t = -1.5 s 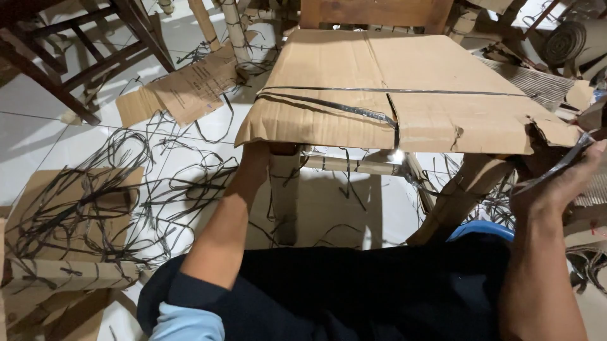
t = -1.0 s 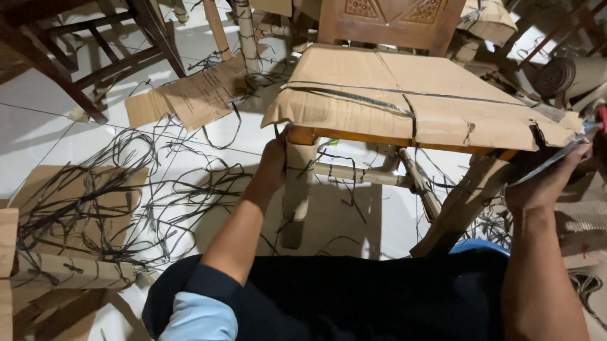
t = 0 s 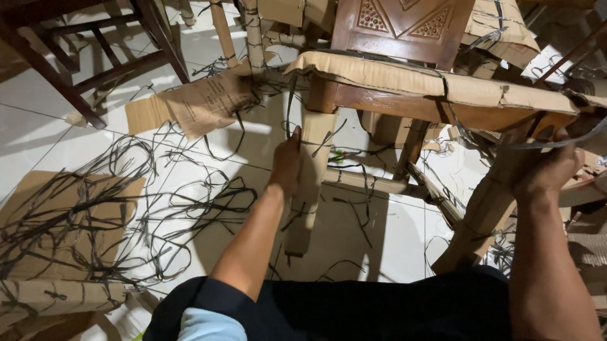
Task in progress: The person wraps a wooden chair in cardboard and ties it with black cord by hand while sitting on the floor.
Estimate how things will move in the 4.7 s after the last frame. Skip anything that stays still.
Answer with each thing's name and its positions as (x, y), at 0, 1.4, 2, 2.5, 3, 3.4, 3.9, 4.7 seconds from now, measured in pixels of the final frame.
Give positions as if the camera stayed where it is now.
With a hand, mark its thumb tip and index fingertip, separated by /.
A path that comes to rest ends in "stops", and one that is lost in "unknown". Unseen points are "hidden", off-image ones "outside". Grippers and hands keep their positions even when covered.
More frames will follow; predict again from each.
black tying cord: (291, 99) (301, 111) (300, 127) (327, 162) (298, 107) (296, 104) (302, 120) (326, 181)
left hand: (297, 127)/(310, 146) (296, 144)/(303, 145) (302, 151)/(313, 154) (295, 145)/(304, 151) (297, 147)/(296, 135) (306, 121)/(291, 93) (307, 142)/(315, 146) (315, 149)/(327, 157)
right hand: (554, 131)/(550, 129) (572, 161)/outside (350, 187)/(349, 148) (324, 178)/(322, 157) (325, 168)/(322, 169) (325, 178)/(326, 176) (327, 186)/(326, 175) (315, 183)/(313, 171)

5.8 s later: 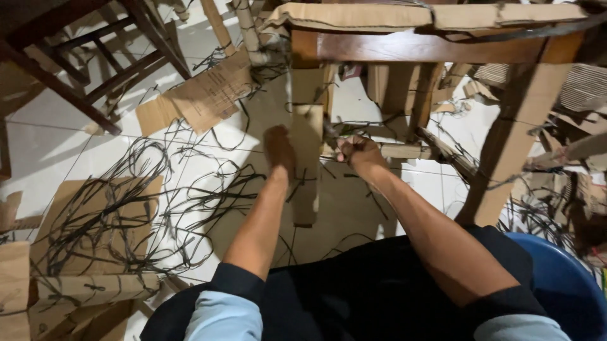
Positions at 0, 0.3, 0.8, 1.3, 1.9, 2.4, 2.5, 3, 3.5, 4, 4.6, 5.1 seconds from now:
wooden chair wrapped in cardboard: (413, 38) (413, 38) (413, 38) (413, 38) (413, 38) (413, 38) (413, 38) (413, 38) (413, 38) (413, 38) (398, 35) (413, 64)
black tying cord: (332, 133) (346, 112) (362, 120) (390, 104) (377, 96) (378, 88) (379, 88) (370, 94) (366, 98) (387, 99) (390, 93) (394, 116)
left hand: (280, 130)/(283, 127) (303, 120)/(292, 109) (393, 138)/(385, 147) (438, 120)/(448, 132) (418, 130)/(437, 127) (438, 113)/(448, 126) (437, 113)/(446, 128) (443, 117)/(452, 121) (441, 114)/(456, 117) (443, 127)/(436, 133) (301, 103)/(270, 99) (309, 129)/(279, 128)
right hand: (344, 144)/(340, 152) (372, 144)/(370, 150) (401, 163)/(394, 160) (483, 172)/(474, 163) (583, 100)/(599, 82) (567, 79)/(584, 57) (564, 81)/(576, 63) (513, 133)/(504, 126) (483, 141)/(468, 145) (527, 101)/(496, 126) (517, 125)/(484, 143) (523, 151)/(497, 164)

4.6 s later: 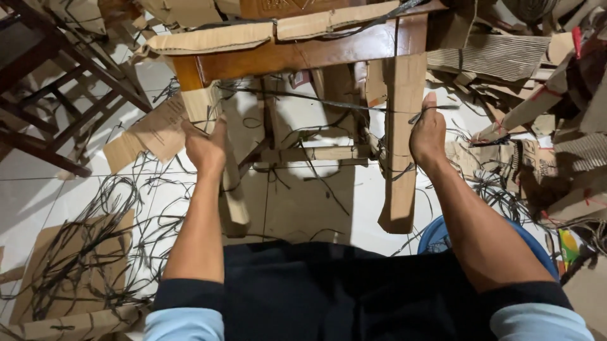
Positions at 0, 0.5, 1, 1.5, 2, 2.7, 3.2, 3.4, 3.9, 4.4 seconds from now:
wooden chair wrapped in cardboard: (289, 45) (299, 71) (310, 96) (314, 127) (322, 145) (320, 157) (327, 157) (326, 155) (327, 160) (317, 166)
black tying cord: (308, 98) (316, 118) (328, 157) (250, 144) (266, 176) (265, 203) (269, 203) (267, 206) (238, 231) (232, 260)
left hand: (226, 120)/(197, 122) (232, 145)/(204, 148) (239, 182)/(215, 189) (244, 218)/(221, 226) (259, 232)/(235, 240) (255, 248)/(237, 252) (268, 244)/(248, 245) (273, 297)/(270, 299) (311, 272)/(305, 263) (339, 326)/(337, 320)
right hand: (425, 108)/(404, 130) (436, 132)/(420, 148) (453, 172)/(429, 182) (446, 199)/(429, 199) (447, 205)/(431, 208) (440, 214)/(433, 220) (429, 211)/(427, 217) (427, 212)/(426, 217) (434, 215)/(436, 218) (442, 218)/(445, 220)

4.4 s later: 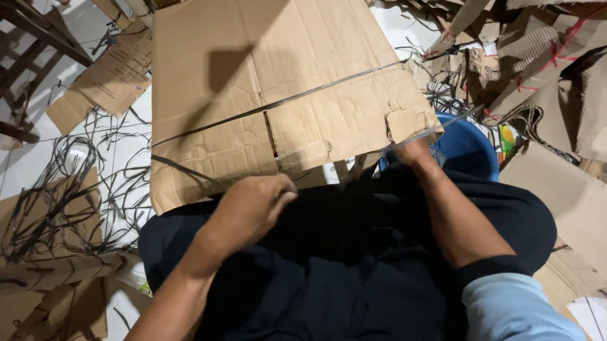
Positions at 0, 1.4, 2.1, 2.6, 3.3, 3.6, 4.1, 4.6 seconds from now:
black tying cord: (194, 173) (262, 100) (278, 84) (281, 88) (273, 90) (275, 84) (271, 78) (271, 90)
left hand: (293, 196)/(292, 194) (366, 24)/(375, 9) (407, 27)/(410, 30) (402, 24)/(406, 30) (401, 1)/(403, 5) (386, 4)/(387, 16) outside/(382, 12) outside
right hand: (394, 122)/(398, 126) (419, 31)/(425, 48) (413, 7)/(414, 23) (396, 108)/(389, 109) (419, 11)/(411, 21) outside/(416, 3) (377, 11)/(376, 3) (380, 16)/(381, 5)

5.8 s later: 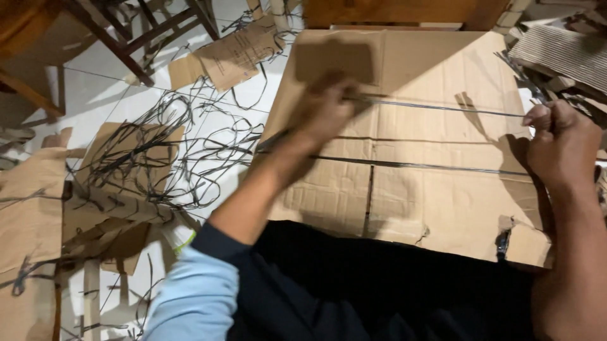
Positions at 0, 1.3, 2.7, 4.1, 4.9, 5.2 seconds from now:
black tying cord: (417, 105) (377, 113) (460, 102) (410, 105) (400, 110) (382, 113)
left hand: (371, 100)/(361, 94) (258, 106)/(243, 116) (440, 106)/(433, 104) (536, 113)/(530, 123) (541, 94)/(525, 104) (543, 88)/(535, 101)
right hand: (548, 113)/(529, 125) (539, 116)/(522, 132) (560, 93)/(534, 106) (593, 62)/(567, 72) (533, 113)/(545, 85) (541, 105)/(553, 82)

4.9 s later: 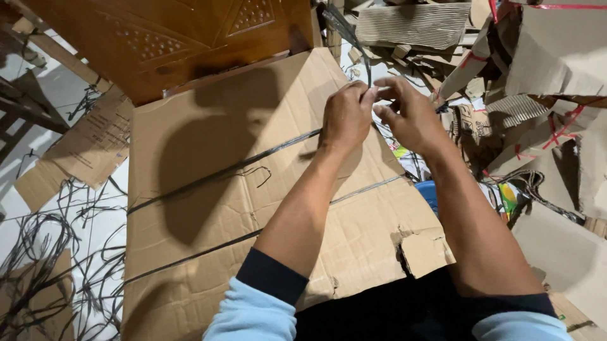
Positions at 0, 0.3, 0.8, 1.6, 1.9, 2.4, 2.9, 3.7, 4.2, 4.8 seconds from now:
black tying cord: (270, 151) (258, 158) (256, 156) (254, 158) (257, 161) (262, 157) (261, 159) (255, 163) (260, 157) (267, 162)
left hand: (375, 91)/(370, 102) (375, 85)/(376, 95) (357, 87)/(347, 77) (368, 105)/(374, 107) (360, 90)/(355, 91) (365, 89)/(359, 91) (369, 107)/(370, 111) (355, 113)/(349, 121) (344, 85)/(352, 85) (351, 67)/(352, 88)
right hand: (379, 109)/(375, 82) (381, 100)/(378, 79) (368, 113)/(373, 124) (383, 96)/(378, 114) (369, 112)/(370, 96) (374, 99)/(386, 125) (384, 90)/(383, 116) (411, 92)/(407, 112) (387, 134)/(392, 143) (439, 80)/(436, 88)

